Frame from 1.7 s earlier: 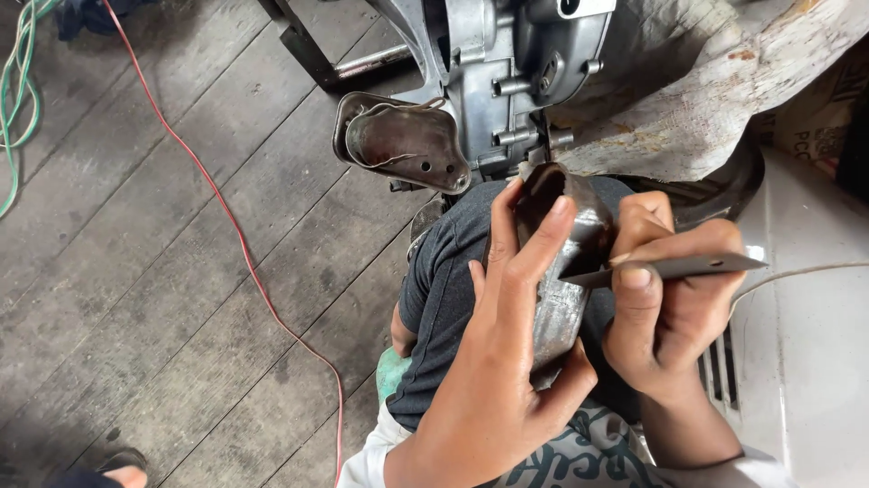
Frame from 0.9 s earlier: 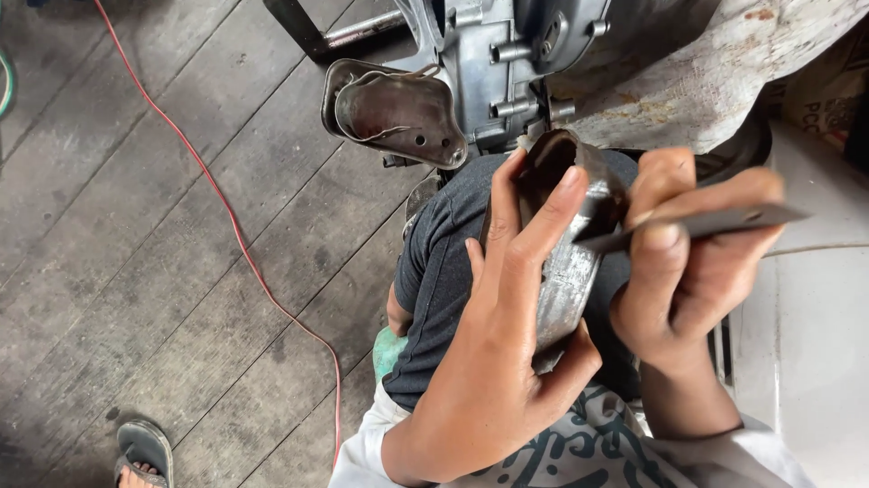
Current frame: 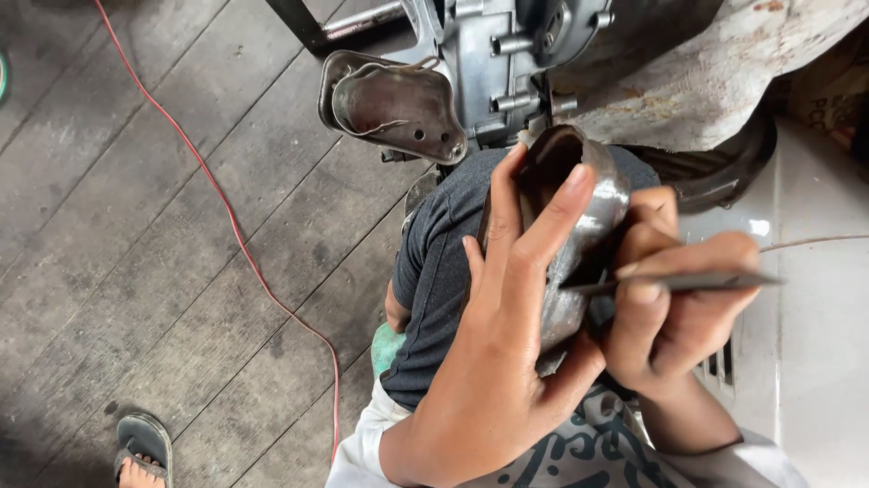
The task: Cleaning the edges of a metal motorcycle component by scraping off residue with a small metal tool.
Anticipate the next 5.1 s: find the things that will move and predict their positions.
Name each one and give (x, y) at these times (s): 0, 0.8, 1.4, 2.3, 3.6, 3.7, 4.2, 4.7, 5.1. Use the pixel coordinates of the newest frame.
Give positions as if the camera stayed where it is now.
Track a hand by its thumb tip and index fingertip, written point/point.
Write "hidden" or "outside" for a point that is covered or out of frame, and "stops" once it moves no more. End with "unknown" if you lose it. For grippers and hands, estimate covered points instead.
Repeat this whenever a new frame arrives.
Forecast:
rusty metal cover with silver edge: (563, 251) (566, 267) (555, 258) (565, 271) (557, 266) (559, 260) (561, 257) (556, 251) (550, 243)
thin flat metal scraper blade: (672, 283) (701, 266) (684, 296) (712, 281) (695, 262) (695, 255) (693, 255) (739, 296) (701, 238)
left hand: (614, 341)/(590, 188) (602, 359)/(594, 191) (611, 350)/(588, 185) (620, 373)/(598, 199) (576, 254)/(535, 195) (578, 253)/(535, 191) (583, 252)/(541, 194) (603, 328)/(577, 206) (596, 337)/(567, 192)
right hand: (659, 263)/(681, 246) (673, 262)/(684, 245) (655, 285)/(670, 265) (721, 275)/(705, 287) (720, 261)/(698, 256) (716, 256)/(697, 252) (704, 253)/(693, 250) (716, 294)/(732, 279) (673, 231)/(721, 227)

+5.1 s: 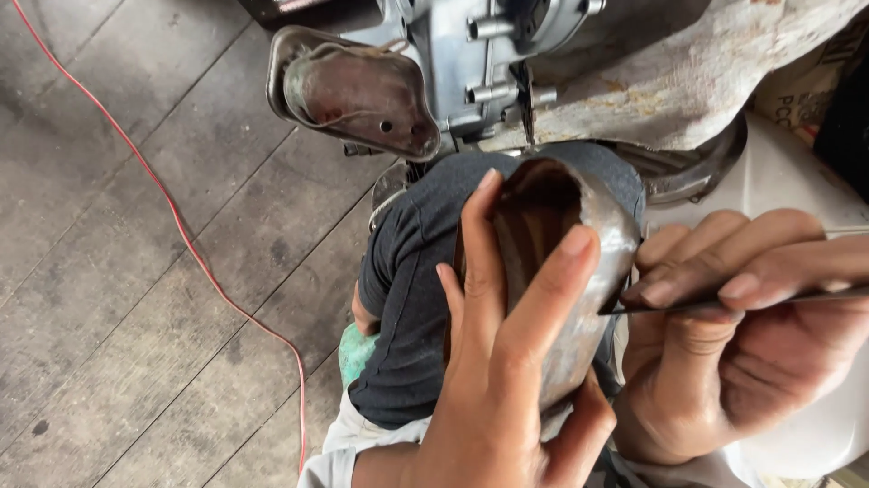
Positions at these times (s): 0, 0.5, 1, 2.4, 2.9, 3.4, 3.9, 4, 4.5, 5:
rusty metal cover with silver edge: (553, 294) (552, 276) (549, 278) (545, 289) (546, 285) (540, 285) (541, 284) (543, 284) (515, 334) (504, 321)
thin flat metal scraper blade: (740, 302) (714, 304) (703, 279) (703, 277) (708, 291) (709, 265) (704, 292) (709, 270) (668, 282) (662, 302)
left hand: (603, 398)/(583, 246) (609, 376)/(563, 223) (613, 365)/(551, 228) (590, 369)/(539, 229) (596, 375)/(545, 220) (592, 370)/(547, 229) (599, 372)/(561, 226) (599, 372)/(555, 229) (565, 463)/(485, 232) (515, 412)/(500, 270)
right hand: (707, 293)/(761, 288) (687, 286)/(729, 282) (679, 269)/(717, 253) (662, 263)/(709, 254) (668, 271)/(715, 262) (673, 256)/(716, 232) (665, 279)/(716, 247) (675, 264)/(724, 233) (627, 276)/(664, 250) (629, 300)/(657, 277)

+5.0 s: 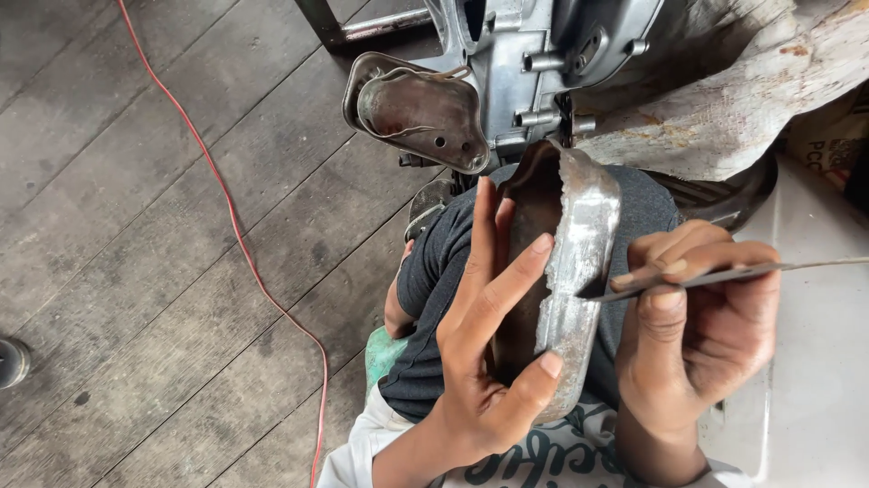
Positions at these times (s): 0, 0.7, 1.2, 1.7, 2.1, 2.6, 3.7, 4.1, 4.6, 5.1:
rusty metal cover with silver edge: (553, 282) (600, 246) (599, 232) (602, 229) (603, 238) (609, 248) (612, 242) stops
thin flat metal scraper blade: (686, 283) (750, 294) (746, 290) (742, 279) (748, 288) (758, 268) (754, 271) (761, 270) (754, 257) (747, 267)
left hand: (559, 357)/(551, 241) (619, 359)/(635, 259) (616, 350)/(627, 254) (613, 351)/(625, 247) (619, 349)/(628, 248) (619, 346)/(627, 243) (631, 339)/(631, 233) stops
right hand: (657, 280)/(682, 262) (717, 289)/(761, 281) (713, 281)/(754, 280) (711, 285)/(745, 280) (716, 269)/(756, 261) (721, 254)/(754, 246) (711, 258)/(744, 250) (726, 253)/(769, 241) (724, 249)/(764, 233) (712, 257)/(758, 240)

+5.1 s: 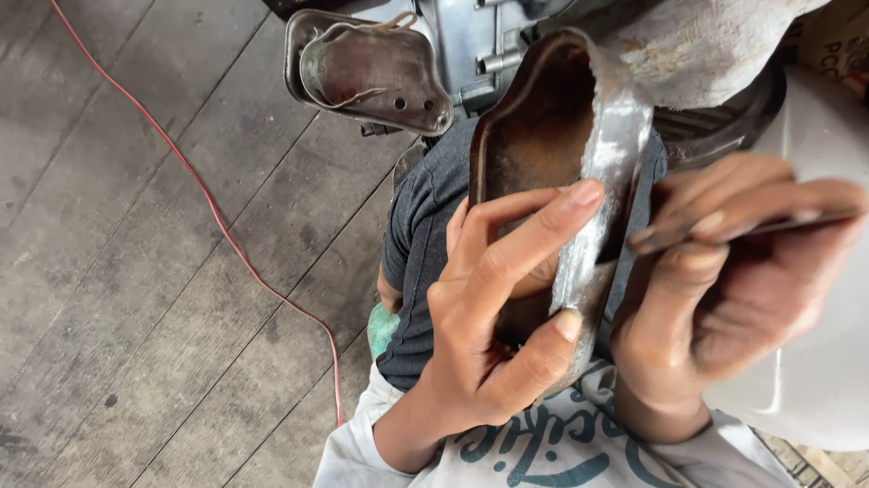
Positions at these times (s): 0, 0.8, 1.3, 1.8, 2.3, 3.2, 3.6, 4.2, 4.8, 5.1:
rusty metal cover with silver edge: (559, 213) (566, 207) (568, 195) (570, 199) (575, 209) (574, 203) (578, 199) (574, 207) stops
thin flat metal scraper blade: (730, 233) (711, 270) (723, 238) (729, 243) (731, 264) (722, 273) (731, 267) (726, 280) stops
left hand: (586, 331)/(586, 208) (593, 333)/(600, 213) (599, 333)/(613, 221) (598, 333)/(612, 221) (603, 340)/(622, 230) (603, 339)/(619, 232) (604, 340)/(621, 234) (601, 337)/(618, 233) (619, 323)/(628, 248) (609, 323)/(625, 246)
right hand: (687, 224)/(746, 197) (669, 249)/(705, 234) (684, 229)/(741, 200) (687, 239)/(741, 202) (684, 248)/(724, 236) (676, 255)/(713, 249) (685, 254)/(721, 246) (682, 260)/(713, 252) (679, 260)/(722, 260) (679, 259)/(715, 266)

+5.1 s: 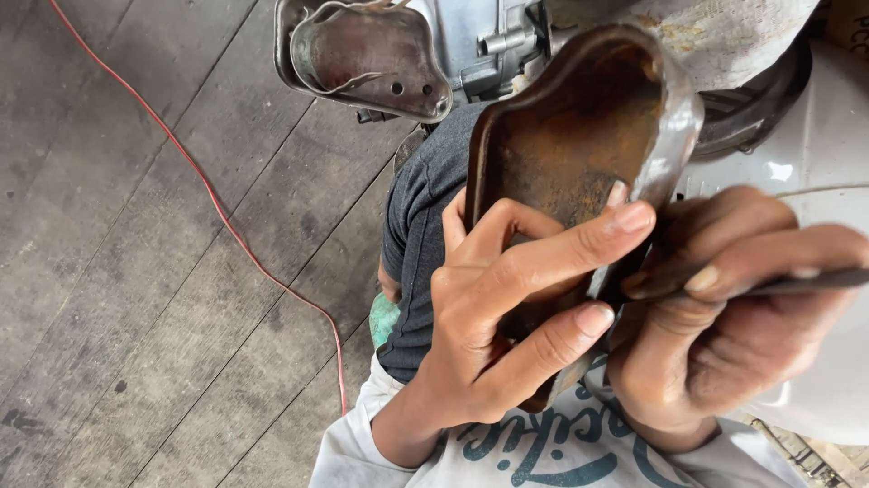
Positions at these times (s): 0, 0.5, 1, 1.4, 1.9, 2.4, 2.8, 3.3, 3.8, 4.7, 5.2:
rusty metal cover with silver edge: (574, 203) (574, 204) (579, 197) (573, 191) (571, 197) (568, 196) (573, 180) stops
thin flat metal scraper blade: (740, 289) (735, 312) (739, 291) (731, 282) (722, 298) (713, 308) (713, 279) (720, 287) (728, 277) (718, 288) (721, 274)
left hand: (610, 326)/(629, 243) (598, 324)/(619, 235) (601, 313)/(620, 222) (594, 306)/(612, 219) (589, 307)/(610, 225) (586, 307)/(605, 228) (591, 305)/(610, 235) (593, 306)/(616, 227) (597, 303)/(617, 220) (590, 295)/(604, 218) (591, 288)/(601, 209)
right hand: (689, 259)/(729, 266) (675, 263)/(719, 277) (688, 256)/(732, 259) (677, 255)/(716, 261) (671, 263)/(708, 270) (664, 252)/(701, 271) (668, 247)/(704, 264) (668, 248)/(709, 265) (679, 242)/(725, 250) (675, 262)/(711, 264) (688, 249)/(721, 251)

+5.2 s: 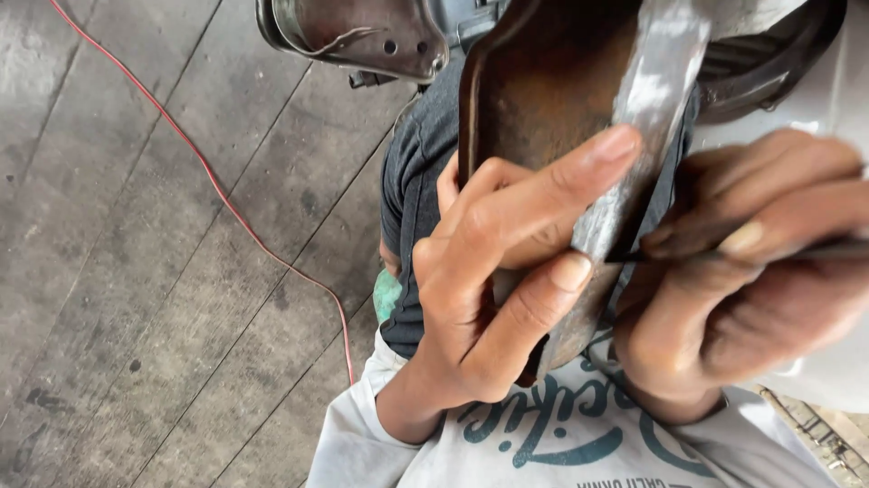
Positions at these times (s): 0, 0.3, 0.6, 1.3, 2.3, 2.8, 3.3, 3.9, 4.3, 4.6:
rusty metal cover with silver edge: (573, 152) (573, 149) (569, 150) (568, 149) (579, 150) (568, 167) (580, 274) (606, 364) (621, 355) (650, 355)
thin flat metal scraper blade: (743, 253) (740, 261) (737, 279) (727, 267) (742, 256) (763, 300) (807, 233) (797, 250) (800, 247) (801, 235)
left hand: (594, 271)/(606, 181) (595, 270)/(600, 175) (586, 265)/(598, 163) (587, 254)/(594, 163) (610, 266)/(621, 171) (588, 284)/(596, 191) (554, 394)/(585, 248) outside/(619, 345) (616, 469)/(637, 384) (644, 436)/(672, 438)
right hand: (705, 225)/(744, 226) (710, 226)/(745, 228) (691, 231)/(743, 239) (673, 232)/(724, 239) (707, 244)/(751, 231) (717, 267)/(760, 277) (778, 229)/(808, 227) (760, 248)/(788, 249) (749, 252)/(774, 250) (740, 242)/(758, 242)

